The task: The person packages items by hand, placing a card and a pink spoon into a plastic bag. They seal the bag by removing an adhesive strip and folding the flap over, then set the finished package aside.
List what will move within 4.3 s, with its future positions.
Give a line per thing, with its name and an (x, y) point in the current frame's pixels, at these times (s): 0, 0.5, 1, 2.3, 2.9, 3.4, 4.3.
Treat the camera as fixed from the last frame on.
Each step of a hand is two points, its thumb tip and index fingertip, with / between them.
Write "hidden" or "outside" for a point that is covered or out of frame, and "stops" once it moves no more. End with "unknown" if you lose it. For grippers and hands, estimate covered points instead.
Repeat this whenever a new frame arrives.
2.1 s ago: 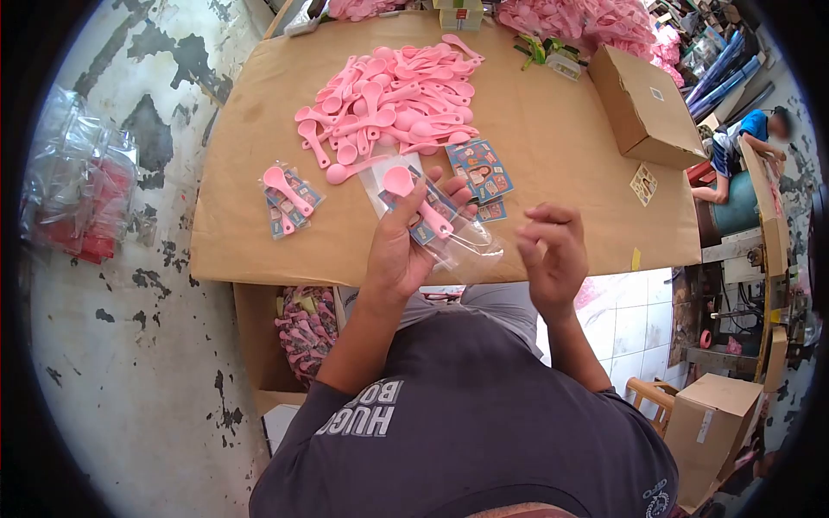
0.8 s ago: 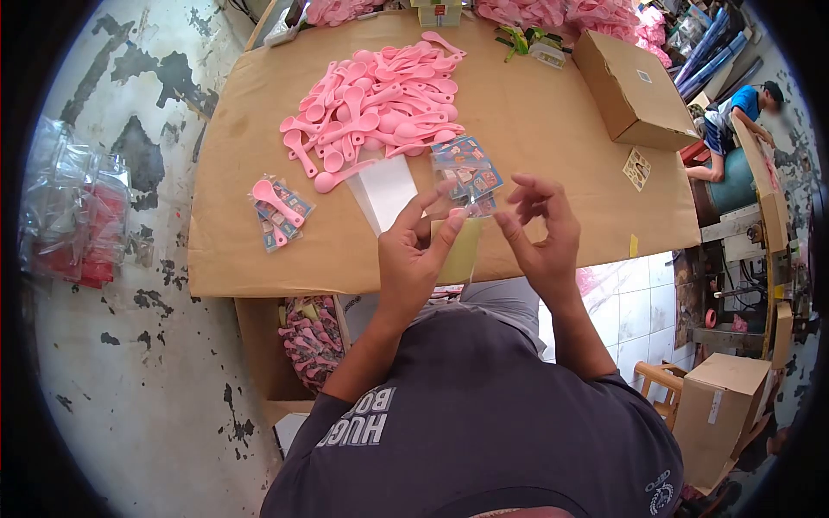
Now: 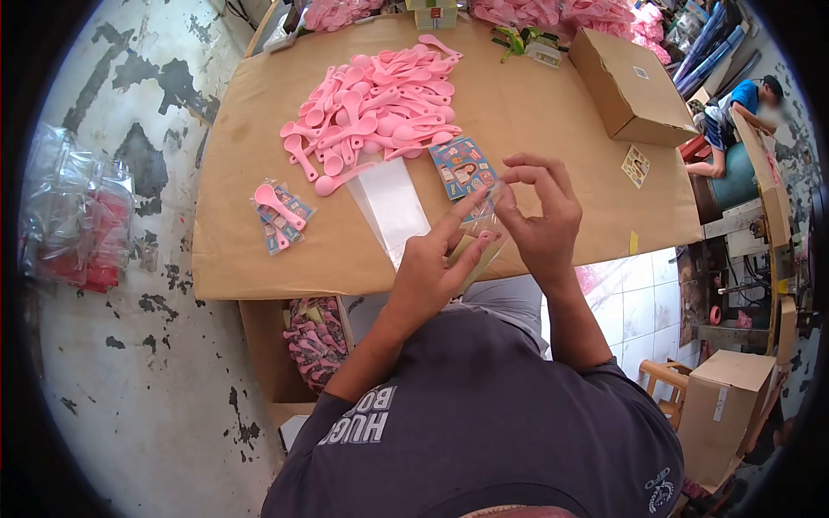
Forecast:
left hand: (482, 239)/(476, 186) (471, 233)/(461, 182) (479, 239)/(471, 191) (458, 216)/(461, 208) (468, 220)/(469, 210) (449, 226)/(454, 207) (476, 245)/(477, 207)
right hand: (507, 186)/(510, 175) (489, 197)/(489, 177) (546, 168)/(552, 155) (700, 283)/(700, 273) (499, 220)/(496, 211) (505, 215)/(495, 214) (499, 225)/(510, 180)

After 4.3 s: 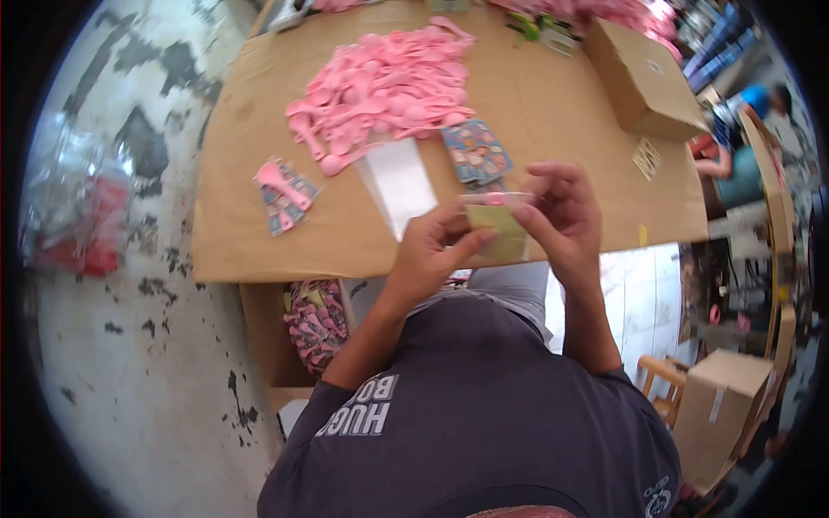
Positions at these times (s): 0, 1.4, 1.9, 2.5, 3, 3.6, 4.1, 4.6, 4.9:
clear packet with card and pink spoon: (497, 227) (293, 183) (295, 192) stops
clear plastic bag: hidden (399, 201) (400, 200) (369, 196) (396, 197) (373, 210) (380, 196) (407, 192) (408, 195)
blue illustrated card: (475, 152) (475, 152) (475, 152) (475, 152) (475, 152) (480, 147) (467, 209) (472, 207) (464, 209)
left hand: (491, 229)/(492, 190) (293, 204)/(296, 193) (326, 225)/(334, 216) (405, 227)/(403, 210) (397, 208)/(406, 190) (372, 208)/(377, 196) (384, 187)/(381, 168) (414, 180)/(412, 163) (426, 188)/(426, 169)
right hand: (516, 208)/(528, 164) (433, 236)/(432, 219) (424, 219)/(429, 211) (436, 216)/(440, 212) (430, 251)/(430, 240) (489, 150)/(504, 151) (477, 215)/(474, 208) (479, 215)/(477, 213) (471, 217)/(468, 212)

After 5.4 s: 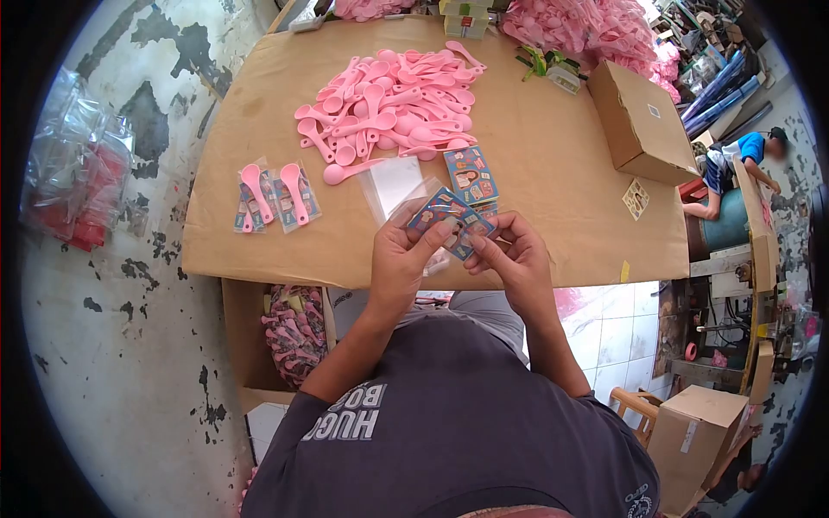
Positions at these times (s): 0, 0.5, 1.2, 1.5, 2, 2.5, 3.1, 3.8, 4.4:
clear plastic bag: (427, 218) (438, 221) (436, 230) (421, 237) (358, 223) (350, 237) stops
blue illustrated card: (451, 224) (444, 223) (436, 233) (420, 235) (358, 220) (348, 234) stops
pink plastic spoon: hidden hidden hidden hidden hidden hidden hidden (547, 141) (555, 186)
small bunch of pink spoons: hidden hidden hidden hidden (413, 145) (405, 139) (459, 118) (507, 135) (507, 135)
left hand: (446, 221)/(444, 196) (441, 214)/(446, 183) (431, 204)/(424, 154) (419, 211)/(423, 165) (341, 188)/(357, 166) (325, 201)/(343, 183) (329, 206)/(347, 187) (332, 203)/(350, 184) (323, 205)/(339, 183)
right hand: (478, 234)/(479, 228) (470, 240)/(475, 232) (463, 244)/(461, 240) (444, 248)/(456, 249) (444, 252)/(442, 242) (423, 151)/(400, 115) (471, 117)/(456, 100) (535, 137)/(538, 131) (571, 191)/(576, 188)

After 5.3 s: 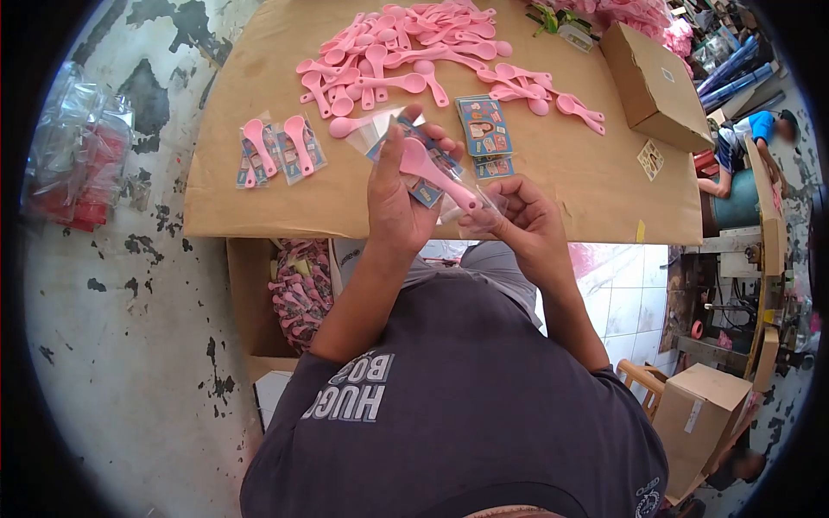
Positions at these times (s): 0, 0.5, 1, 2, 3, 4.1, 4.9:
clear plastic bag: (425, 170) (439, 185) (428, 174) (486, 193) (498, 210) (505, 221) (494, 202)
blue illustrated card: (417, 164) (435, 183) (427, 170) (487, 196) (498, 215) (505, 227) (496, 203)
pink plastic spoon: (434, 172) (429, 168) (418, 156) (491, 165) hidden hidden (501, 176)
left hand: (385, 125)/(415, 105) (434, 144)/(458, 129) (424, 132)/(446, 119) (482, 171)/(489, 144) (499, 200)/(500, 145) (509, 207)/(509, 159) (488, 176)/(493, 162)
right hand: (479, 209)/(482, 191) (460, 215)/(484, 191) (468, 231)/(466, 213) (495, 181)/(506, 135) (520, 156)/(525, 140) (552, 155)/(557, 142) (521, 185)/(516, 176)

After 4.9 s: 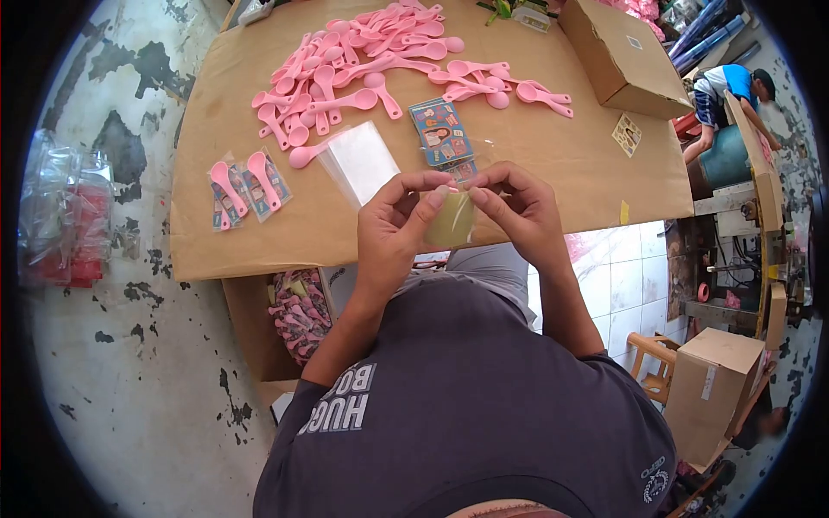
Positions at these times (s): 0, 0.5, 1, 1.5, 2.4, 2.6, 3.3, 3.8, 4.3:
clear plastic bag: (449, 218) (452, 217) (455, 230) (458, 223) (247, 192) (247, 186) (230, 188) stops
blue illustrated card: (449, 219) (451, 218) (454, 232) (458, 223) (247, 194) (246, 187) (230, 190) stops
pink plastic spoon: (452, 189) (451, 189) (451, 267) (353, 230) (245, 187) (242, 179) (226, 184) stops
left hand: (439, 192)/(445, 174) (430, 195)/(433, 175) (418, 206)/(425, 198) (442, 215)/(431, 181) (248, 211)/(252, 182) (278, 196)/(276, 180) (358, 196)/(371, 196) (377, 194)/(386, 184) (365, 182)/(374, 165)
right hand: (478, 193)/(473, 184) (481, 187)/(476, 178) (488, 199)/(478, 200) (477, 203)/(481, 186) (439, 207)/(440, 191) (394, 222)/(399, 198) (398, 191)/(402, 184) (427, 180)/(428, 172) (450, 140)/(471, 125)

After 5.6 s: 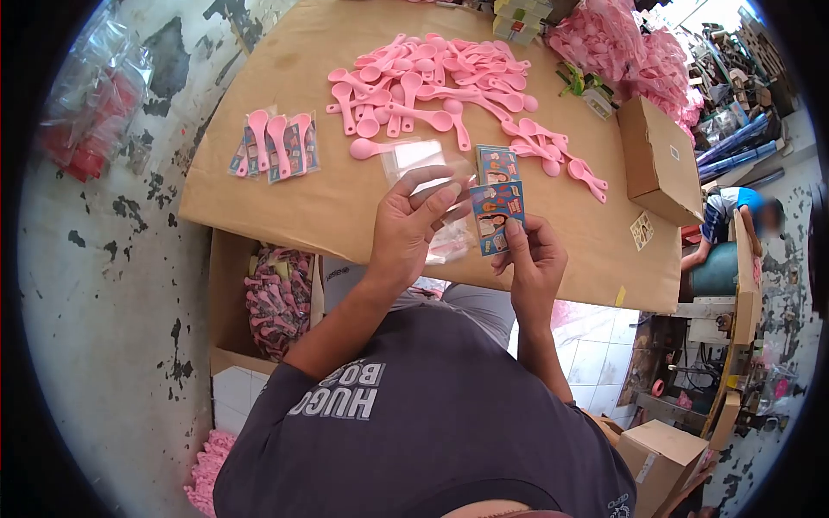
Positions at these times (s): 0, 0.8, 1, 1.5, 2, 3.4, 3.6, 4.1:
clear plastic bag: (430, 192) (438, 199) (462, 200) (478, 200) (470, 223) (362, 201) (370, 206) (351, 190)
blue illustrated card: (499, 216) (482, 227) (491, 222) (483, 198) (466, 219) (352, 191) (361, 197) (337, 183)
pink plastic spoon: (586, 179) (586, 179) (586, 179) (586, 179) (586, 179) (586, 179) (584, 175) (561, 198)
left hand: (448, 188)/(449, 166) (461, 195)/(462, 176) (476, 206)/(478, 187) (491, 218)/(494, 196) (470, 200)/(461, 149) (350, 166)/(364, 154) (353, 173)/(374, 156) (321, 165)/(345, 137)
right hand: (512, 221)/(504, 217) (498, 232)/(495, 227) (511, 229)/(507, 223) (511, 221)/(505, 212) (491, 226)/(487, 222) (602, 186)/(604, 182) (591, 186)/(595, 183) (570, 224)/(573, 219)

